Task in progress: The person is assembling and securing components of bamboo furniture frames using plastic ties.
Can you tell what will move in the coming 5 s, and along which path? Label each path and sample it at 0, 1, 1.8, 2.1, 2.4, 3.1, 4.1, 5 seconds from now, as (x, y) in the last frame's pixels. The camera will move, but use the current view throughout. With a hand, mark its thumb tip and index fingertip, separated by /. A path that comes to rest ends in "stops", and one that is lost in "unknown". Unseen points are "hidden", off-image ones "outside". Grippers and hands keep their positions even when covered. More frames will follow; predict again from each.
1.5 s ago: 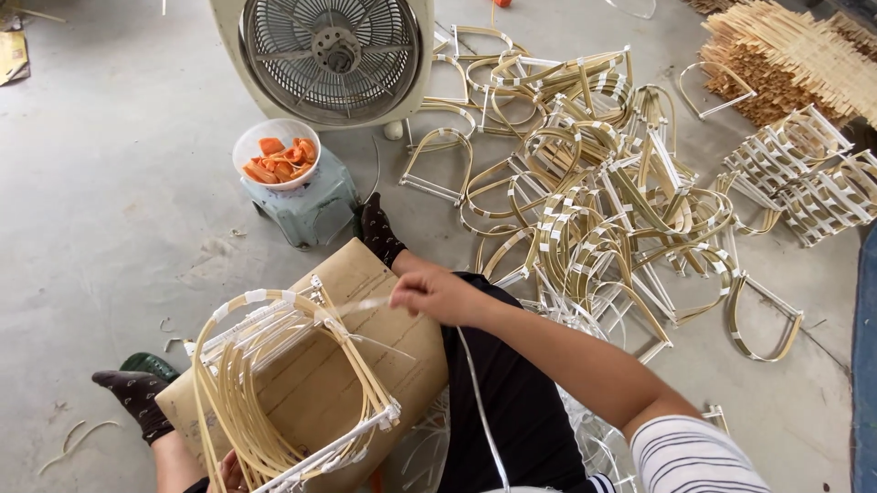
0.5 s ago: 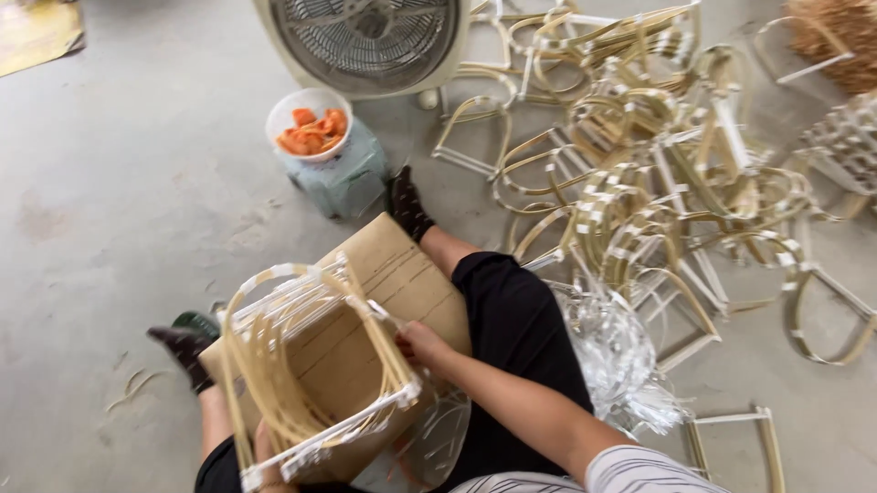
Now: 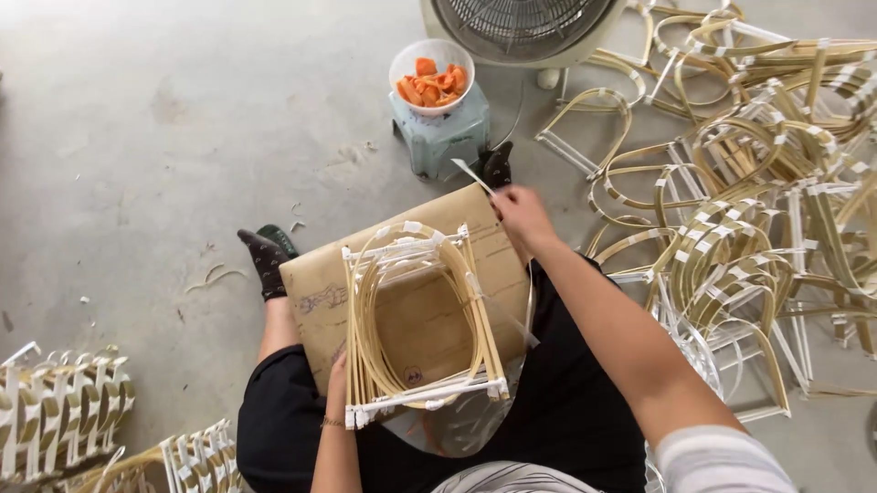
bundle of bamboo frames: (419, 323) (444, 315) (447, 333) (459, 332) (456, 331) (445, 343) (426, 348) (424, 345)
white plastic tie: (496, 196) (519, 339) (547, 457) (575, 468) (587, 462) (313, 361) (389, 360) (344, 365)
left hand: (357, 350)/(365, 343) (368, 327)/(383, 335) (360, 330)/(380, 343) (373, 343)/(380, 339) (373, 344)/(380, 335) (252, 374)/(253, 375) (364, 386)/(367, 372) (337, 366)/(328, 360)
right hand: (498, 194)/(496, 199) (424, 358)/(433, 352) (445, 254)/(447, 253) (453, 254)/(455, 253) (465, 265)/(466, 264) (399, 342)/(402, 338) (413, 369)/(419, 378) (347, 368)/(340, 365)

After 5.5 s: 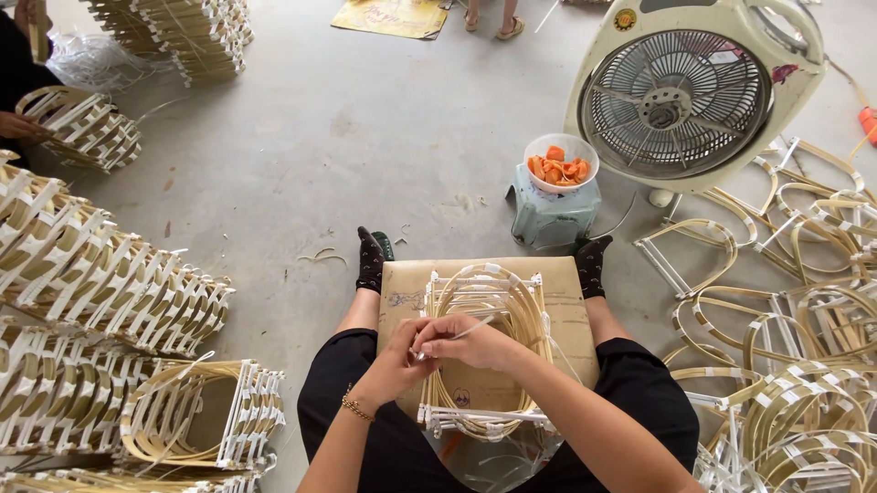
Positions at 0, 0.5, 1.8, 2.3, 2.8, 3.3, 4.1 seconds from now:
bundle of bamboo frames: (486, 349) (481, 346) (481, 339) (475, 353) (483, 325) (489, 349) (483, 347)
white plastic tie: (436, 346) (445, 337) (410, 330) (417, 355) (426, 306) (429, 343) (421, 334)
left hand: (433, 360)/(433, 322) (435, 354)/(435, 339) (374, 319)/(391, 311) (386, 306)/(393, 318) (402, 343)/(408, 330) (404, 349)/(412, 344) (418, 335)/(424, 327)
right hand: (424, 345)/(417, 349) (447, 346)/(440, 338) (441, 311)/(428, 318) (438, 358)/(441, 372) (424, 304)/(417, 308) (438, 328)/(428, 324) (418, 346)/(414, 338)

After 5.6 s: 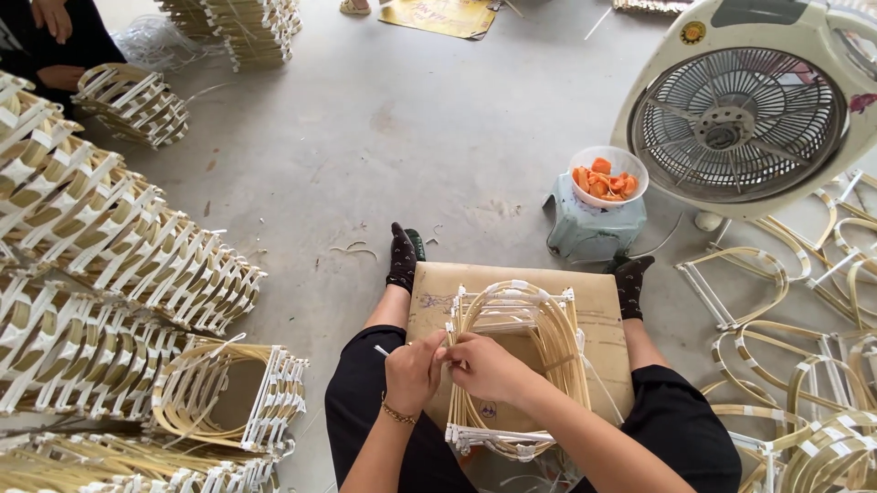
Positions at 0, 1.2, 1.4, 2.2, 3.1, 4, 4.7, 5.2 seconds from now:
bundle of bamboo frames: (515, 367) (506, 368) (505, 364) (499, 361) (487, 367) (414, 321) (98, 366) (96, 370)
white plastic tie: (444, 351) (450, 362) (452, 359) (452, 357) (448, 370) (373, 317) hidden hidden
left hand: (444, 347)/(443, 332) (447, 367)/(446, 363) (443, 362)/(443, 359) (433, 361)/(429, 360) (432, 344)/(436, 365) (365, 362)/(371, 347) (89, 409)/(83, 408) (138, 363)/(68, 372)
right hand: (448, 370)/(449, 366) (452, 366)/(451, 356) (447, 358)/(451, 349) (472, 351)/(472, 375) (467, 353)/(488, 381) (569, 384)/(550, 331) (567, 381)/(551, 361) (565, 394)/(549, 378)

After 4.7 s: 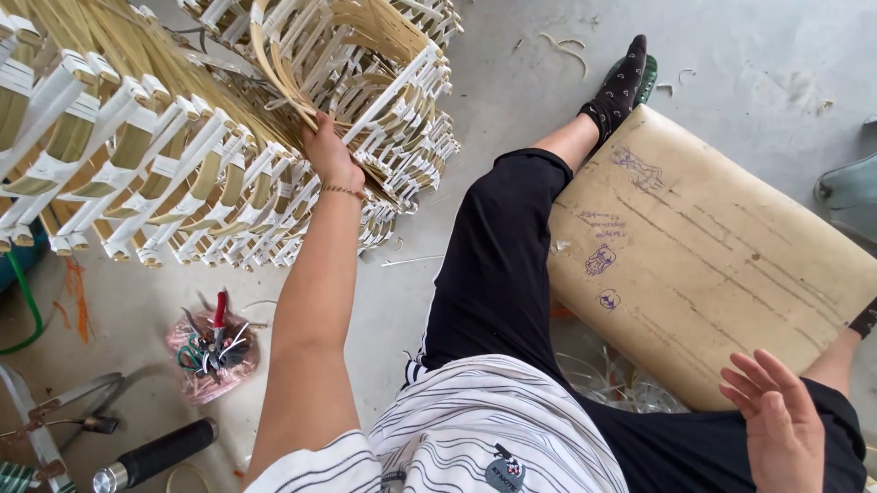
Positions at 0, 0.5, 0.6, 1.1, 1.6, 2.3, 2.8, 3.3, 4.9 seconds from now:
bundle of bamboo frames: (354, 75) (356, 78) (352, 72) (347, 86) hidden hidden hidden (355, 104) (355, 104)
D-shaped bamboo frame: hidden hidden hidden hidden hidden outside (780, 447) (685, 338) (651, 282)
left hand: (320, 113)/(315, 109) (366, 94)/(319, 69) (396, 108)/(353, 63) (369, 130)/(349, 91) (486, 194)/(486, 168) (663, 449)/(688, 441) (759, 396)/(808, 358) (650, 320)/(653, 306) (752, 325)/(761, 344)
right hand: (772, 391)/(761, 355) (744, 393)/(733, 364) (741, 390)/(730, 362) (748, 412)/(739, 385) outside outside outside (746, 433)/(725, 420) unknown

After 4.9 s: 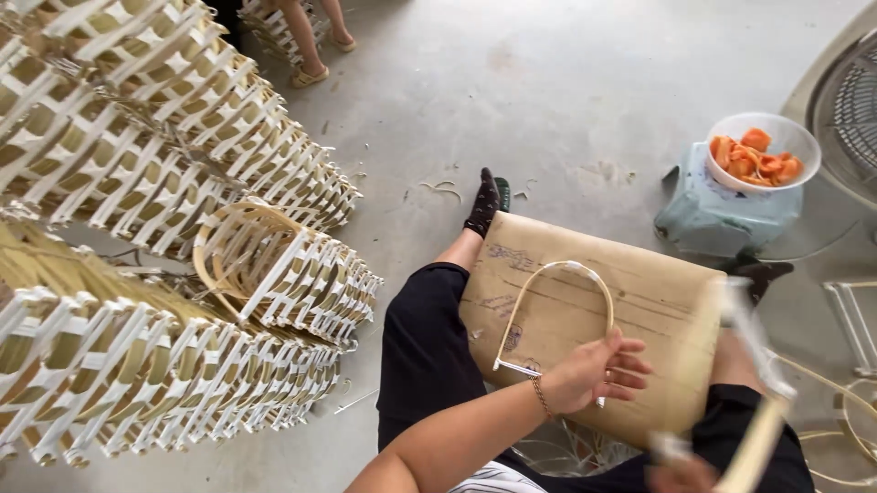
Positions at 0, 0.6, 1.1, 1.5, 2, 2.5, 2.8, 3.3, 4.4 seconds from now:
D-shaped bamboo frame: (556, 326) (556, 326) (556, 326) (556, 326) (556, 326) (556, 326) (556, 326) (584, 329) (574, 332)
D-shaped bamboo frame: hidden (656, 398) (644, 394) (619, 381) (583, 385) (575, 362) (574, 329) (587, 331) (574, 319)
left hand: (617, 339)/(636, 352) (566, 335)/(573, 358) (548, 326)/(548, 369) (541, 322)/(562, 350) (539, 316)/(544, 303) (543, 287)/(542, 282) (541, 305)/(524, 282) (553, 296)/(549, 271) (532, 294)/(523, 271)

